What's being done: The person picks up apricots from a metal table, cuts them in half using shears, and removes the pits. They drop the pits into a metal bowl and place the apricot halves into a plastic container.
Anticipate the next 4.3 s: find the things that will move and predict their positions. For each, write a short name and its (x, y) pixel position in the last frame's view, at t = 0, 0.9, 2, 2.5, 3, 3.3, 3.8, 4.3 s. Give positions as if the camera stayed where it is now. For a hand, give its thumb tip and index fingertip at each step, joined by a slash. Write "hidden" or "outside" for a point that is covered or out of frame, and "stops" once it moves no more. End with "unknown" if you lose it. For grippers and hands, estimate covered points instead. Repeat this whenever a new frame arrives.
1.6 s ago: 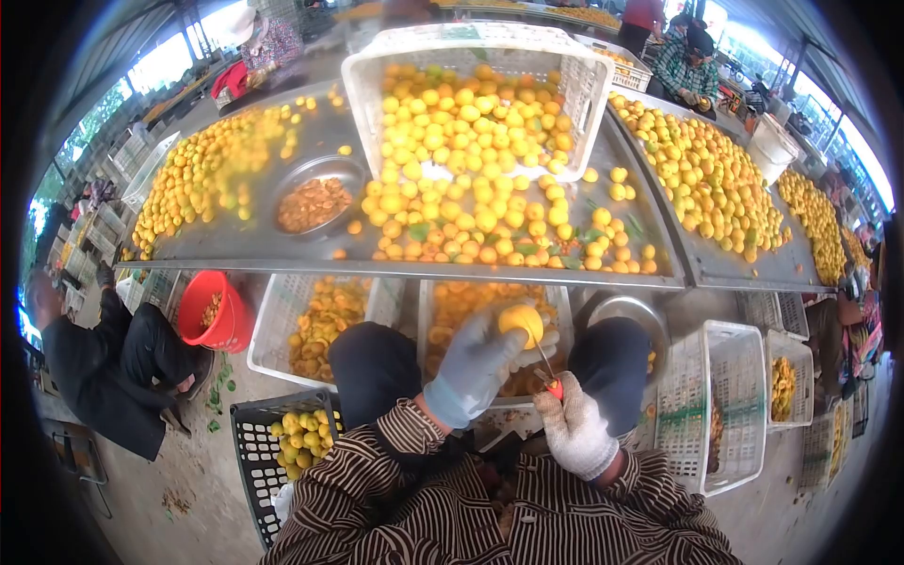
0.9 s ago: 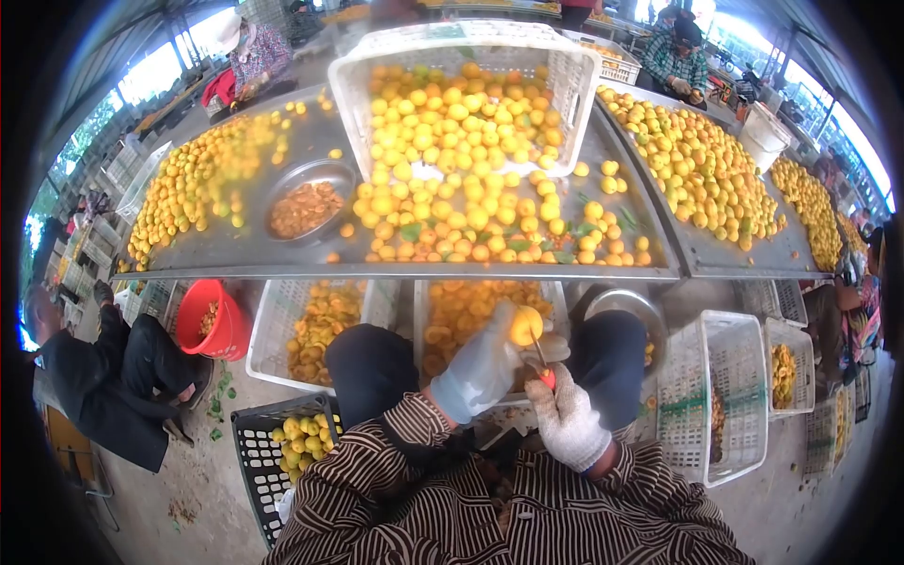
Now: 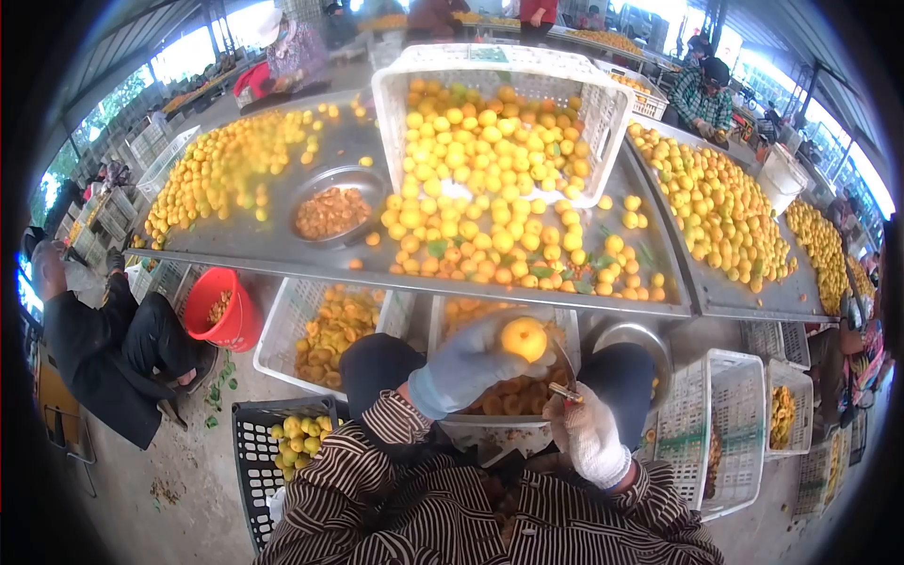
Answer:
red-handled shears with curved blade: (569, 387) (566, 384) (568, 383) (565, 386) (561, 392) (558, 393) (608, 375) (582, 359)
yellow apricot: (524, 339) (541, 342) (553, 350) (551, 356) (537, 356) (534, 356) (536, 338) (548, 367)
left hand: (528, 367)/(544, 313) (547, 371)/(556, 314) (547, 365)/(563, 325) (555, 378)/(565, 330) (541, 392)/(536, 286) (535, 381)/(539, 285) (516, 323)/(557, 328) (532, 345)/(543, 372)
right hand: (572, 406)/(552, 409) (563, 404)/(546, 406) (557, 403)/(551, 398) (557, 409)/(557, 402) (552, 409)/(554, 405) (551, 409)/(551, 405) (578, 394)/(580, 373) (550, 389)/(556, 344)

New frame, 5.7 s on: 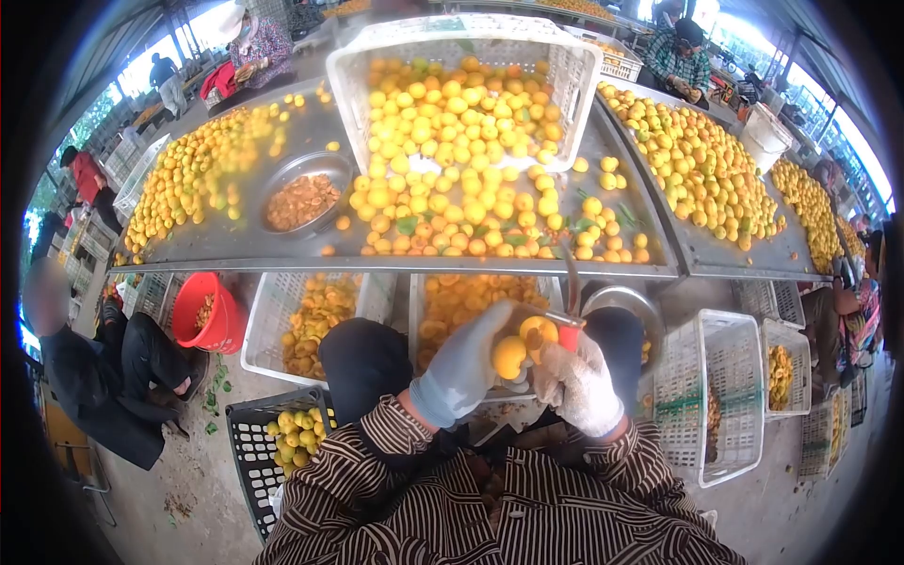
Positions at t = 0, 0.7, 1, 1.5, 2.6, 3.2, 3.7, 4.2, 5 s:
red-handled shears with curved blade: (571, 314) (610, 291) (648, 295) (661, 312) (640, 303) (636, 296) (547, 306) (629, 312) (648, 306)
yellow apricot: (523, 346) (519, 359) (527, 377) (539, 393) (535, 368) (524, 350) (515, 335) hidden hidden
left hand: (506, 309)/(541, 322) (513, 324)/(535, 343) (526, 349)/(534, 340) (540, 356)/(547, 340) (537, 348)/(535, 330) (513, 316)/(537, 344) (528, 307)/(535, 298) (526, 354)/(514, 347) (522, 309)/(525, 310)
right hand: (551, 344)/(530, 333) (579, 303)/(561, 300) (607, 282)/(592, 327) (626, 308)/(602, 352) (612, 277)/(592, 314) (579, 292)/(568, 301) (531, 312)/(538, 289) (599, 308)/(609, 293) (612, 307)/(623, 289)

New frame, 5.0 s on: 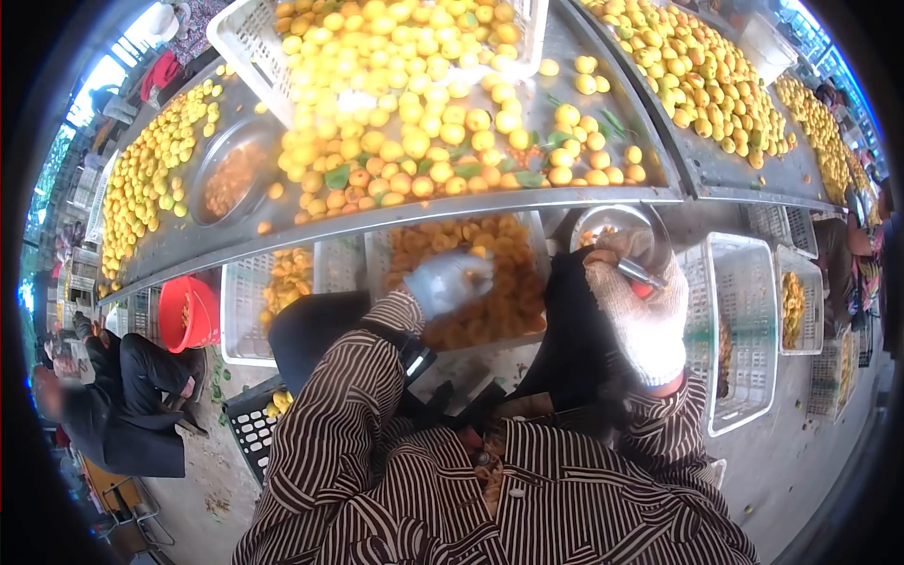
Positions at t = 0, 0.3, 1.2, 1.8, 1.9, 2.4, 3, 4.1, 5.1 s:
red-handled shears with curved blade: (644, 274) (676, 283) (684, 268) (479, 273) (443, 276) (546, 83) (604, 81) (636, 97) (620, 107)
left hand: (486, 256)/(491, 255) (511, 258)/(488, 239) (520, 257)/(523, 233) (447, 199)/(496, 260) (402, 208)/(455, 260) (213, 152)/(243, 152) (397, 112)/(394, 107) (379, 98)/(372, 87) (510, 184)/(517, 163)
right hand: (590, 276)/(606, 246) (619, 281)/(637, 252) (635, 258)/(650, 235) (477, 283)/(473, 248) (446, 291)/(430, 250) (508, 95)/(510, 82) (572, 83)/(564, 84) (595, 89)/(596, 95) (581, 99)/(586, 99)

